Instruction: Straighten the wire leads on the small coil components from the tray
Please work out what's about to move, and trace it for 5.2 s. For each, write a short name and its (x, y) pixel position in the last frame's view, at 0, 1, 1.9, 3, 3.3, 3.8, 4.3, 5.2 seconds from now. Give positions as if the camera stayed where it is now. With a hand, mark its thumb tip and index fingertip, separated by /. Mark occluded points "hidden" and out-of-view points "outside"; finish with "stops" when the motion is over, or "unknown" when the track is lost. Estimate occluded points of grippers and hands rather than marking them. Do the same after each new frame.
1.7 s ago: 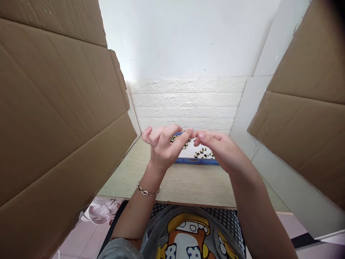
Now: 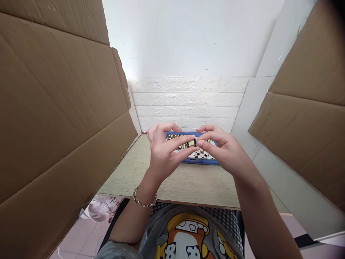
small yellow and black coil with wire leads: (192, 143) (191, 151) (190, 156) (197, 152) (197, 152) (200, 158) (196, 138) (191, 138)
left hand: (197, 147)/(194, 137) (187, 145)/(194, 146) (184, 149)/(192, 154) (187, 144)/(200, 149) (187, 144)/(202, 151) (199, 156)/(202, 153) (201, 141)/(197, 133) (195, 138)/(193, 136)
right hand: (198, 141)/(196, 148) (202, 143)/(200, 150) (200, 143)/(199, 151) (206, 144)/(204, 150) (207, 144)/(206, 150) (211, 146)/(210, 151) (206, 144)/(205, 139) (195, 134)/(193, 136)

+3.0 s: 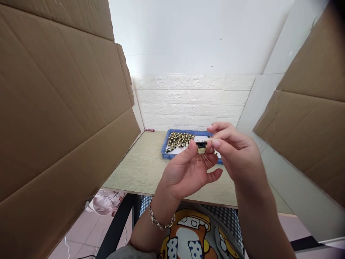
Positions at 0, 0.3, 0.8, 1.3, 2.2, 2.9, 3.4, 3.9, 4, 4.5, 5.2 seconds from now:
small yellow and black coil with wire leads: (202, 147) (202, 148) (205, 154) (200, 134) (195, 134) (191, 132) (193, 130) (195, 133) (195, 134) (195, 135) (185, 133)
left hand: (192, 139)/(205, 145) (192, 139)/(207, 147) (205, 152)/(207, 149) (206, 137)/(202, 130) (199, 135)/(197, 133) (195, 134)/(194, 129) (197, 132)/(196, 127) (197, 135)/(197, 131) (198, 136)/(197, 131) (199, 138)/(199, 134) (182, 129)/(193, 131)
right hand: (211, 140)/(209, 146) (212, 140)/(211, 147) (216, 143)/(215, 148) (211, 140)/(210, 136) (200, 131)/(197, 133) (196, 116)/(195, 117) (197, 127)/(197, 126) (196, 128)/(196, 128) (196, 128)/(196, 129) (194, 123)/(195, 126) (206, 128)/(200, 127)

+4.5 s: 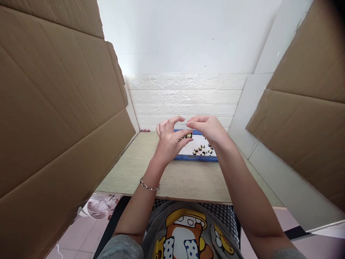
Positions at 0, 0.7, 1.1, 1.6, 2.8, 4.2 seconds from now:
small yellow and black coil with wire leads: (189, 135) (178, 133) (176, 129) (177, 130) (178, 130) (178, 127)
left hand: (193, 138)/(192, 134) (175, 129)/(186, 131) (171, 126)/(181, 128) (174, 129)/(181, 129) (174, 127)/(181, 128) (176, 125)/(180, 128)
right hand: (187, 123)/(188, 126) (199, 128)/(193, 127) (183, 138)/(180, 130) (180, 134)/(178, 133) (181, 132)/(179, 135) (194, 128)/(194, 126)

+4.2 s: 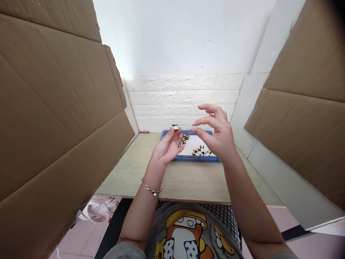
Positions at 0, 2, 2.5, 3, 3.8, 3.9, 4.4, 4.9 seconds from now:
left hand: (173, 126)/(177, 130) (180, 149)/(189, 154) unknown
right hand: (191, 130)/(191, 127) (211, 151)/(207, 151) unknown

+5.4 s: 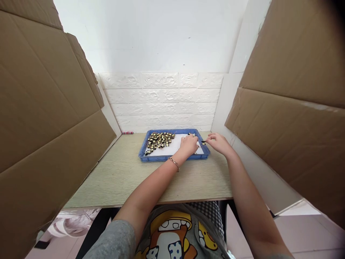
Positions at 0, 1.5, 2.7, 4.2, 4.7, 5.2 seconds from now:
small yellow and black coil with wire leads: hidden hidden hidden hidden (167, 132) (163, 125)
left hand: (198, 145)/(197, 141) (202, 150)/(201, 144) (164, 146)/(162, 142) (166, 144)/(164, 142) (167, 132)/(165, 133) (162, 126)/(163, 129)
right hand: (206, 139)/(206, 143) (205, 142)/(207, 142) (203, 144)/(205, 144) (202, 147)/(203, 145) (202, 145)/(203, 144) (167, 134)/(168, 129)

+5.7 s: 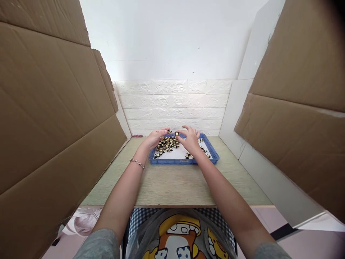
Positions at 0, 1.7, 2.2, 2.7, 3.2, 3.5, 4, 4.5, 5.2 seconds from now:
small yellow and black coil with wire leads: (169, 130) (170, 123) (182, 129) (175, 129) (176, 134) (176, 135) (175, 134) (178, 134) (171, 133)
left hand: (169, 131)/(170, 131) (168, 124)/(171, 125) (182, 133)/(179, 131) (176, 133)/(173, 131) (176, 137)/(172, 134) (176, 139)/(172, 135) (176, 137)/(171, 135) (178, 138)/(174, 135) (169, 131)/(176, 138)
right hand: (177, 135)/(176, 133) (263, 130)/(250, 107) unknown

